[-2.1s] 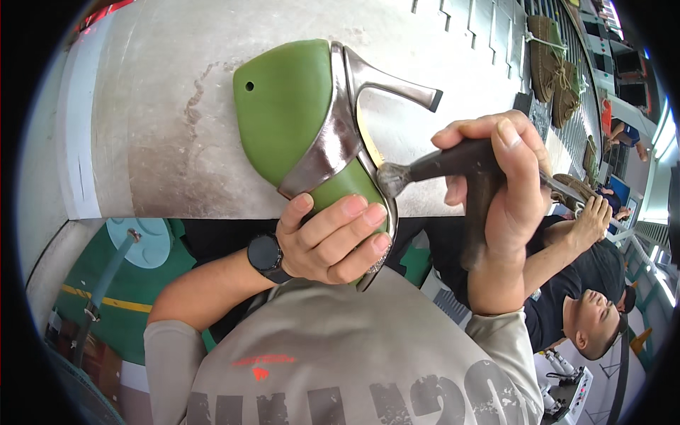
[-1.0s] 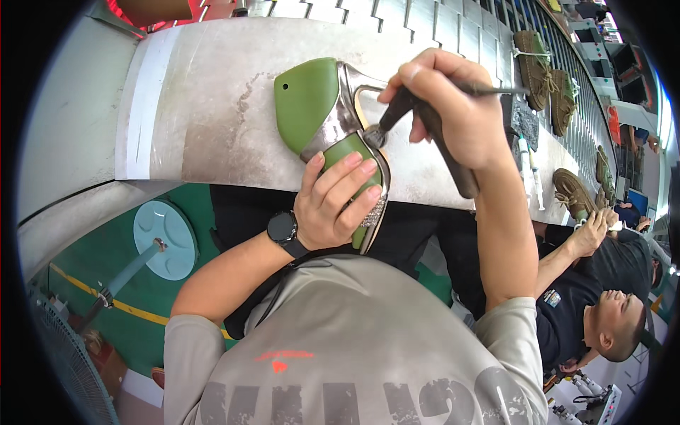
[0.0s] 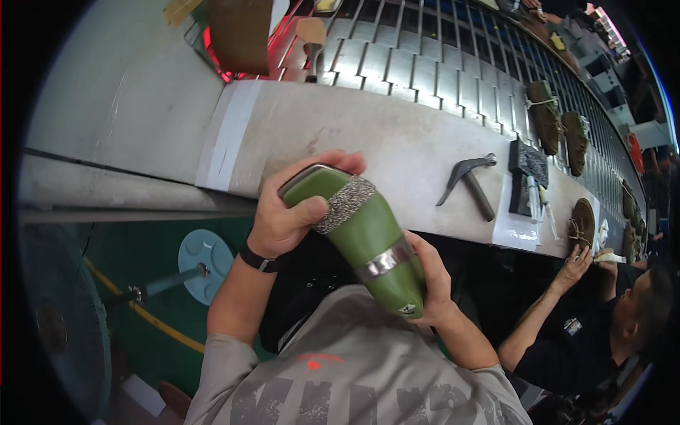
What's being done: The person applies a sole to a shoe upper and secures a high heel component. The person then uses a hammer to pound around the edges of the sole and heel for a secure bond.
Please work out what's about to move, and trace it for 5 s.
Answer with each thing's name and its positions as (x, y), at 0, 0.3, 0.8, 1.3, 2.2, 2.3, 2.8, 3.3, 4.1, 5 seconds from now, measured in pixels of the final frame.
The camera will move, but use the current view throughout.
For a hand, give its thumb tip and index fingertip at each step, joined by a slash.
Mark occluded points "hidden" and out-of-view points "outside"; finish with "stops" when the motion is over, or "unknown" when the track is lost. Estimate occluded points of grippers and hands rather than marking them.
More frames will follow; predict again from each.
high-heeled sandal on green last: (363, 234) (368, 265) (370, 249) (473, 80) (476, 71) stops
sandal upper on green last: hidden hidden outside outside outside outside outside outside outside (297, 141)
tan sole with metallic high heel: (311, 40) (311, 40) (311, 40) (311, 40) (311, 40) (311, 40) (311, 40) (314, 46) (418, 92) (429, 109)
left hand: (318, 199)/(336, 146) (355, 258)/(363, 185) (359, 202)/(359, 174) (361, 194)/(360, 186) (357, 193)/(357, 186) (356, 192)/(355, 185) (354, 190)/(353, 183) (319, 62)/(303, 48) (339, 0)/outside (271, 187)/(251, 152)
right hand: (384, 289)/(413, 238) (402, 279)/(388, 249) (393, 287)/(399, 245) (474, 91)/(472, 91) (432, 116)/(440, 118) (431, 115)/(439, 117) (428, 112)/(435, 113) (430, 112)/(435, 114) (430, 116)/(426, 107) (407, 143)/(422, 120)

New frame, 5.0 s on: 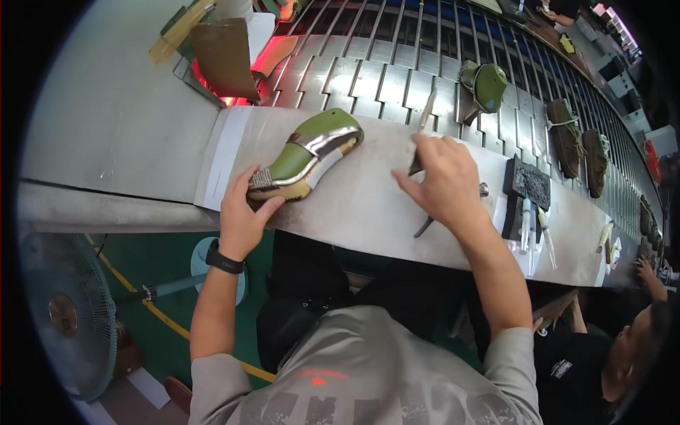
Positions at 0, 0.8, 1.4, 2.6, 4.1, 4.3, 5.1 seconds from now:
sandal upper on green last: (306, 157) (316, 186) (318, 183) (321, 179) (334, 200) (332, 201) (350, 210)
tan sole with metallic high heel: (423, 133) (388, 137) (394, 140) (400, 188) (345, 255) (344, 255) (349, 261)
left hand: (279, 198)/(263, 166) (327, 248)/(323, 233) (329, 244)/(326, 229) (330, 238)/(330, 219) (332, 255)/(386, 170) (332, 259)/(383, 174) (347, 228)/(387, 192)
right hand: (403, 165)/(417, 143) (405, 127)/(386, 155) (391, 152)/(387, 175) (412, 237)/(415, 229) (352, 263)/(336, 262) (353, 266)/(338, 260) (353, 269)/(341, 279)

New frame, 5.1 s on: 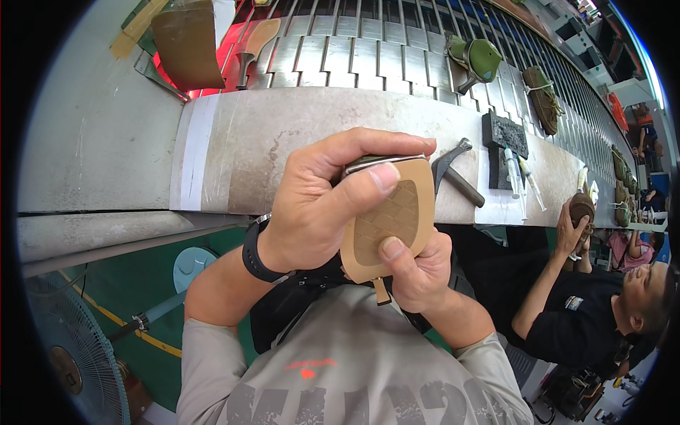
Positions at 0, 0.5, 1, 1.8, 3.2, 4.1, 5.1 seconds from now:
sandal upper on green last: (372, 168) (399, 168) (390, 188) (374, 200) (334, 169) (332, 221) (335, 199)
tan sole with metallic high heel: (387, 221) (408, 220) (436, 194) (358, 236) (352, 173) (315, 268) (353, 219)
left hand: (389, 178)/(414, 139) (406, 179)/(432, 142) (417, 114)/(443, 102) (369, 146)/(366, 135) (354, 239)/(375, 139) (353, 281)/(334, 200) (373, 155)/(367, 150)
right hand: (382, 234)/(367, 250) (415, 234)/(380, 234) (450, 181)/(410, 185) (348, 253)/(353, 254) (374, 211)/(378, 206) (342, 247)/(371, 256) (424, 204)/(361, 234)

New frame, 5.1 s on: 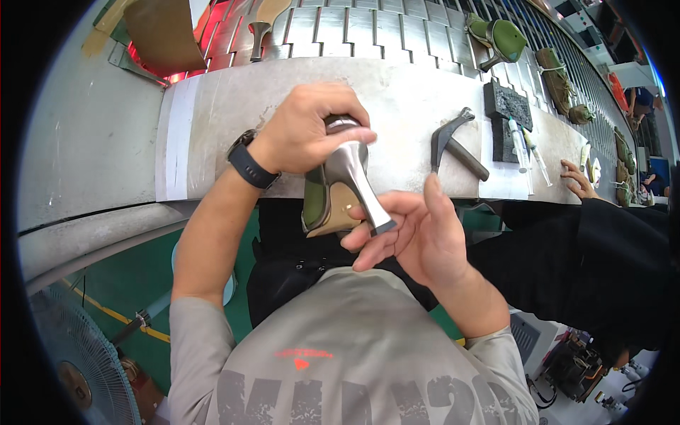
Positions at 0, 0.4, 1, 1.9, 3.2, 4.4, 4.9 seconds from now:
sandal upper on green last: (324, 175) (321, 168) (319, 166) (349, 158) (353, 164) (353, 142) (351, 136)
tan sole with metallic high heel: (345, 197) (339, 183) (338, 176) (381, 155) (381, 163) (381, 143) (361, 155)
left hand: (364, 124)/(357, 119) (316, 85)/(357, 117) (321, 94)/(357, 120) (387, 72)/(383, 85) (380, 63)/(380, 70) (355, 97)/(340, 59) (337, 181)/(327, 130)
right hand: (425, 178)/(356, 213) (366, 192)/(335, 191) (358, 180)/(330, 180) (390, 107)/(386, 116) (366, 140)/(368, 123) (362, 114)/(373, 101) (355, 163)/(354, 117)

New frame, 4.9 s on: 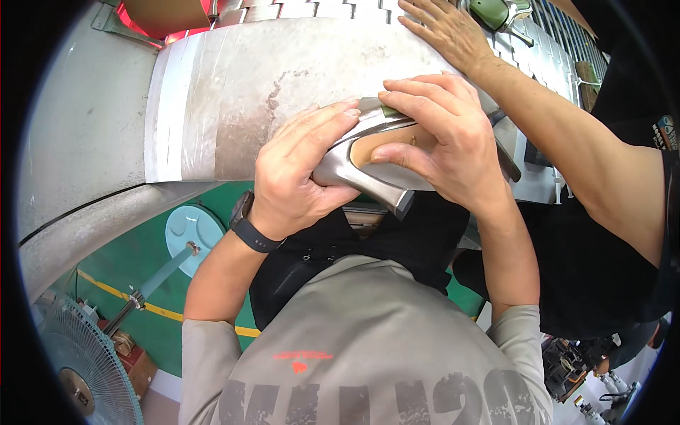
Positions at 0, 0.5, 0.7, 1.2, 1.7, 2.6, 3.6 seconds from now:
cobbler's hammer: (499, 143) (499, 143) (499, 143) (499, 143) (499, 143) (453, 195) (448, 213)
sandal upper on green last: (382, 119) (371, 121) (378, 117) (397, 121) (406, 114) stops
tan sole with metallic high heel: (393, 143) (386, 151) (388, 145) (405, 152) (416, 140) stops
left hand: (359, 170)/(355, 109) (375, 177)/(360, 120) (379, 171)/(363, 117) (388, 183)/(385, 120) (392, 141)/(378, 122) (389, 134)/(401, 93) (385, 116)/(399, 91)
right hand: (384, 151)/(390, 96) (378, 155)/(385, 107) (384, 145)/(391, 99) (414, 146)/(422, 85) (431, 131)/(456, 78) (415, 179)/(431, 154) (398, 187)/(412, 164)

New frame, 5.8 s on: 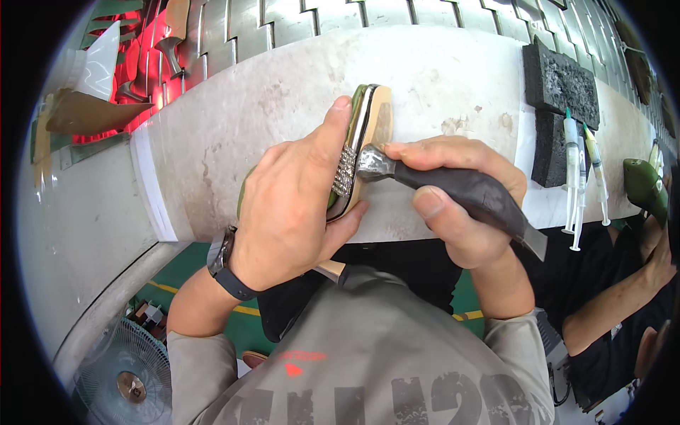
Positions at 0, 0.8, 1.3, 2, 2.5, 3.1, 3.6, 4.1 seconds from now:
cobbler's hammer: (467, 193) (469, 162) (418, 295) (486, 106) outside (391, 399) (405, 326) (387, 322)
sandal upper on green last: (338, 165) (339, 166) (335, 171) (192, 215) (242, 278) (265, 279) (277, 214) (276, 213)
tan sole with metallic high heel: (363, 170) (362, 167) (365, 174) (228, 199) (333, 311) (310, 290) (319, 213) (317, 208)
left hand: (345, 198)/(345, 93) (345, 197)/(352, 91) (346, 198)/(326, 87) (301, 235)/(133, 74) (371, 304)/(281, 282) (351, 301)/(268, 315) (350, 246)/(306, 243) (331, 238)/(309, 243)
right hand: (414, 190)/(410, 149) (412, 162)/(399, 125) (371, 258)/(372, 223) (448, 76)/(438, 71) outside (353, 376)/(349, 367) (369, 311)/(366, 290) (344, 302)/(340, 287)

